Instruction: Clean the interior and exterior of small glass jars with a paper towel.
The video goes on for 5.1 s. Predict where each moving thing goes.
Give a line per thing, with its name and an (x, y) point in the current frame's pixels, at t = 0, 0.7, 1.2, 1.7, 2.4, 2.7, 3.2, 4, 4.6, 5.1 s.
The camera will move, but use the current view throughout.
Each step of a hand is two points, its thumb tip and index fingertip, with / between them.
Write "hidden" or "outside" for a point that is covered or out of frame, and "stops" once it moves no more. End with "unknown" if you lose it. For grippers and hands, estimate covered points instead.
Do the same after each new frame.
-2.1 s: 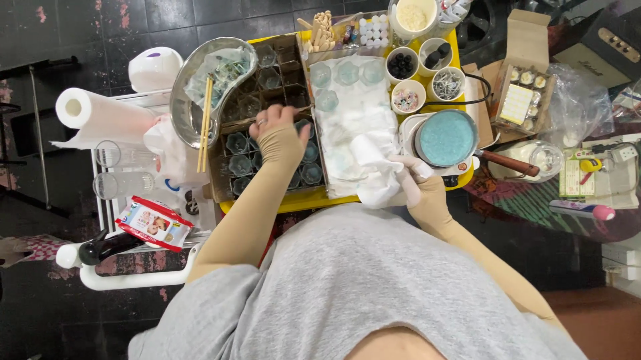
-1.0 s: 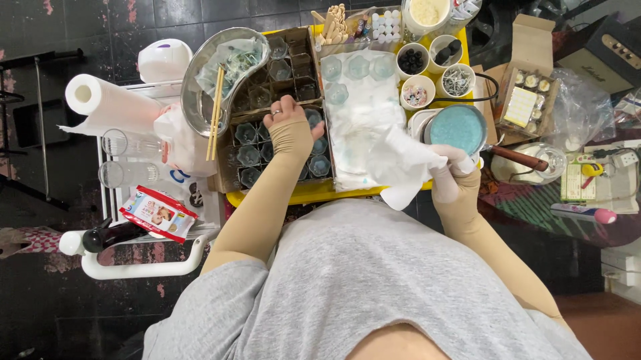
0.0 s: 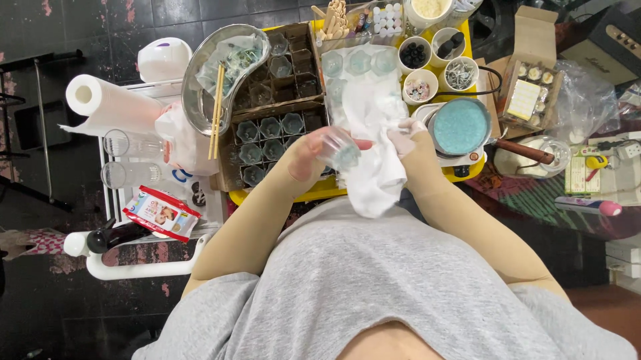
white paper towel: (377, 165) (377, 150) (365, 153) (396, 140) (394, 125) (398, 140) (383, 138) (440, 136) (437, 163) (449, 152)
small hexagonal glass jar: (339, 150) (354, 141) (328, 118) (359, 143) (358, 134) (363, 140) (361, 144) (350, 136) (367, 147) hidden
left hand: (313, 140)/(353, 144) (345, 132)/(363, 134) (313, 110)/(329, 114) (368, 158)/(356, 129) (356, 133)/(355, 125) (355, 136)/(363, 130) (348, 127)/(363, 138) (362, 144)/(350, 124) (363, 196)/(363, 113) (410, 224)/(394, 157)
right hand: (389, 131)/(389, 126) (400, 131)/(383, 116) (403, 149)/(390, 140) (412, 142)/(393, 127) (407, 157)/(401, 136) (404, 158)/(408, 134) (399, 133)/(387, 128) (469, 109)/(442, 94) (456, 128)/(435, 119) (437, 122)/(421, 113)

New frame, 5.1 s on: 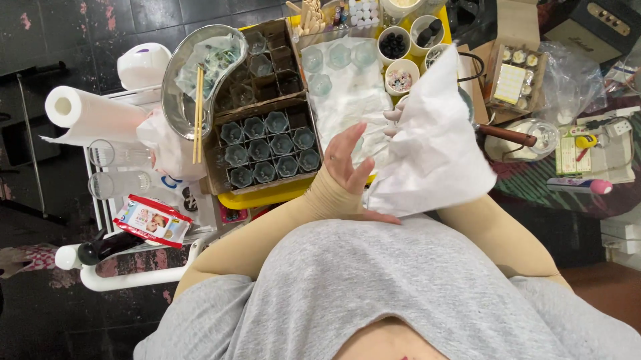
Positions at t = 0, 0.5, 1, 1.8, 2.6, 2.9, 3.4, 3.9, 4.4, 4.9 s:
white paper towel: (433, 145) (391, 131) (373, 154) (356, 147) (357, 150) (352, 137) (346, 139) (354, 145) (360, 135) (353, 136)
left hand: (397, 219)/(374, 154) (378, 168)/(366, 143) (314, 130)/(296, 118) (317, 136)/(299, 103) (306, 148)/(301, 124) (308, 153)/(309, 124) (297, 145)/(289, 125) (276, 118)/(275, 122) (304, 116)/(277, 79) (289, 111)/(300, 106)
right hand: (418, 115)/(403, 107) (396, 108)/(411, 94) (402, 126)/(395, 119) (393, 152)/(399, 107) (416, 153)/(420, 134) (419, 141)/(407, 122) (413, 132)/(410, 115) (418, 121)/(412, 121) (426, 124)/(424, 99) (421, 143)/(432, 117)

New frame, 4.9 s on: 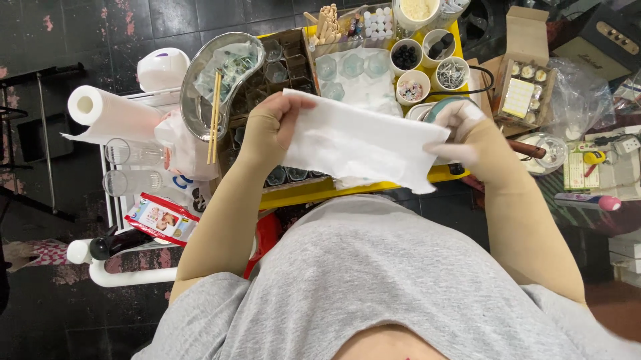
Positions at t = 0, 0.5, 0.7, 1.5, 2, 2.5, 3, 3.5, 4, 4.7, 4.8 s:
white paper towel: (361, 142) (358, 141) (361, 141) (347, 161) (364, 159) (356, 150) (357, 154) (361, 159) (368, 144) (437, 124) (425, 128)
left hand: (298, 116)/(309, 111) (344, 141)/(366, 119) (345, 131)/(373, 111) (330, 150)/(333, 125) (320, 143)/(335, 146) (308, 120)/(319, 83) (332, 143)/(336, 118) (357, 166)/(355, 130) (332, 145)/(331, 110) (351, 152)/(346, 127) (351, 152)/(357, 129)
right hand: (427, 150)/(439, 125) (398, 175)/(389, 91) (369, 157)/(364, 139) (371, 147)/(356, 132) (387, 143)/(379, 140) (404, 145)/(382, 148) (415, 135)/(406, 78) (376, 157)/(363, 140) (384, 142)/(378, 134) (452, 129)/(452, 115) (435, 131)/(432, 117)

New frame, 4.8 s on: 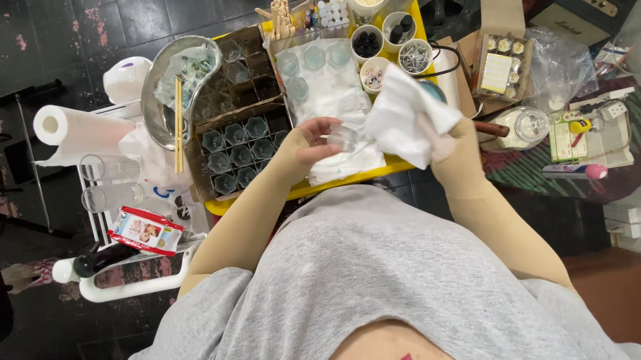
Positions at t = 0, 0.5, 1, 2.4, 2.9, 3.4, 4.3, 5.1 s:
white paper towel: (409, 118) (339, 135) (353, 152) (373, 118) (397, 141) (376, 146) (398, 157) (380, 155)
small hexagonal glass jar: (342, 138) (339, 148) (337, 160) (342, 143) (352, 152) (348, 148) (322, 85) (330, 80)
left hand: (337, 149)/(341, 125) (332, 150)/(331, 127) (345, 175)/(331, 148) (329, 142)/(340, 132) (333, 144)/(355, 140) (345, 166)/(336, 139) (330, 99)/(312, 73) (300, 152)/(274, 139)
right hand: (418, 121)/(414, 107) (350, 171)/(326, 139) (349, 143)/(339, 148) (366, 147)/(356, 113) (376, 156)/(371, 143) (388, 127)/(368, 129) (422, 147)/(406, 143) (409, 156)/(395, 138)

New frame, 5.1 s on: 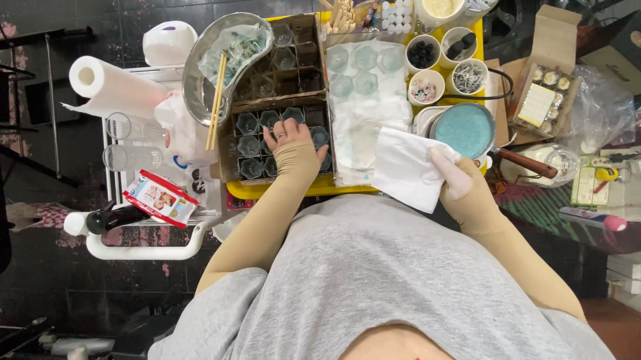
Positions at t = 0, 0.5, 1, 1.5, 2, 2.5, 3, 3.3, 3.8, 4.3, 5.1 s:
white paper towel: (409, 167) (413, 174) (406, 171) (399, 169) (406, 181) (456, 202) (466, 195) (457, 192) (472, 179) (482, 197) (398, 145)
small hexagonal glass jar: (319, 136) (327, 143) (334, 151) (357, 161) (380, 144) (450, 148) (472, 142) (466, 131) (445, 122) (419, 125) (369, 141)
left hand: (325, 149)/(302, 133) (332, 149)/(308, 132) (321, 153)/(340, 143) (339, 164)/(365, 143) (377, 167)/(367, 134) (441, 168)/(447, 136) (463, 160)/(467, 127) (465, 148)/(463, 117) (447, 133)/(434, 114) (418, 136)/(412, 116) (364, 156)/(360, 130)
right hand: (438, 173)/(428, 153) (439, 178)/(432, 158) (437, 177)/(424, 156) (425, 174)/(414, 154) (425, 172)/(416, 135) (474, 175)/(463, 151) (479, 173)/(489, 144) (473, 172)/(489, 133) (456, 181)/(481, 141) (471, 190)/(497, 157) (409, 129)/(409, 90)

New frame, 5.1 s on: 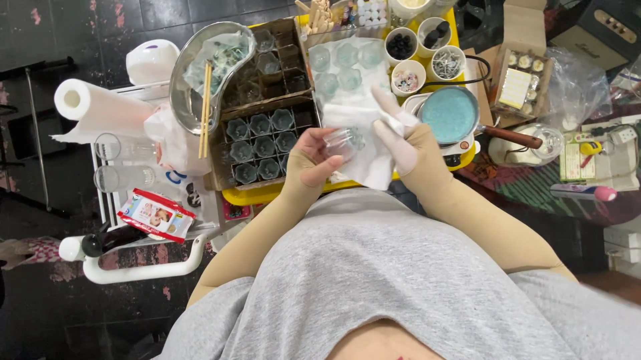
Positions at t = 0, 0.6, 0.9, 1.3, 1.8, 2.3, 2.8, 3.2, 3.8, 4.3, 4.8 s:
white paper towel: (369, 145) (374, 142) (391, 132) (377, 121) (387, 125) (369, 122) (372, 128) (381, 144) (385, 149) (378, 136) (391, 138)
small hexagonal glass jar: (343, 143) (338, 132) (347, 124) (355, 138) (358, 142) (369, 147) (367, 146) (378, 156) (375, 162) (375, 158) (370, 155)
left hand: (338, 158)/(333, 134) (343, 147)/(332, 130) (347, 140)/(334, 121) (357, 149)/(351, 130) (350, 157)/(349, 128) (369, 162)/(364, 130) (378, 160)/(329, 97) (378, 183)/(360, 116) (384, 181)/(376, 144) (380, 179)/(369, 132) (382, 174)/(355, 119)
right hand: (377, 129)/(373, 91) (383, 143)/(373, 119) (404, 131)/(402, 96) (371, 158)/(359, 119) (407, 124)/(392, 99) (410, 110)/(384, 89) (382, 148)/(378, 105) (404, 113)/(370, 106) (412, 116)/(378, 115) (410, 118)/(379, 102) (428, 109)/(404, 96)

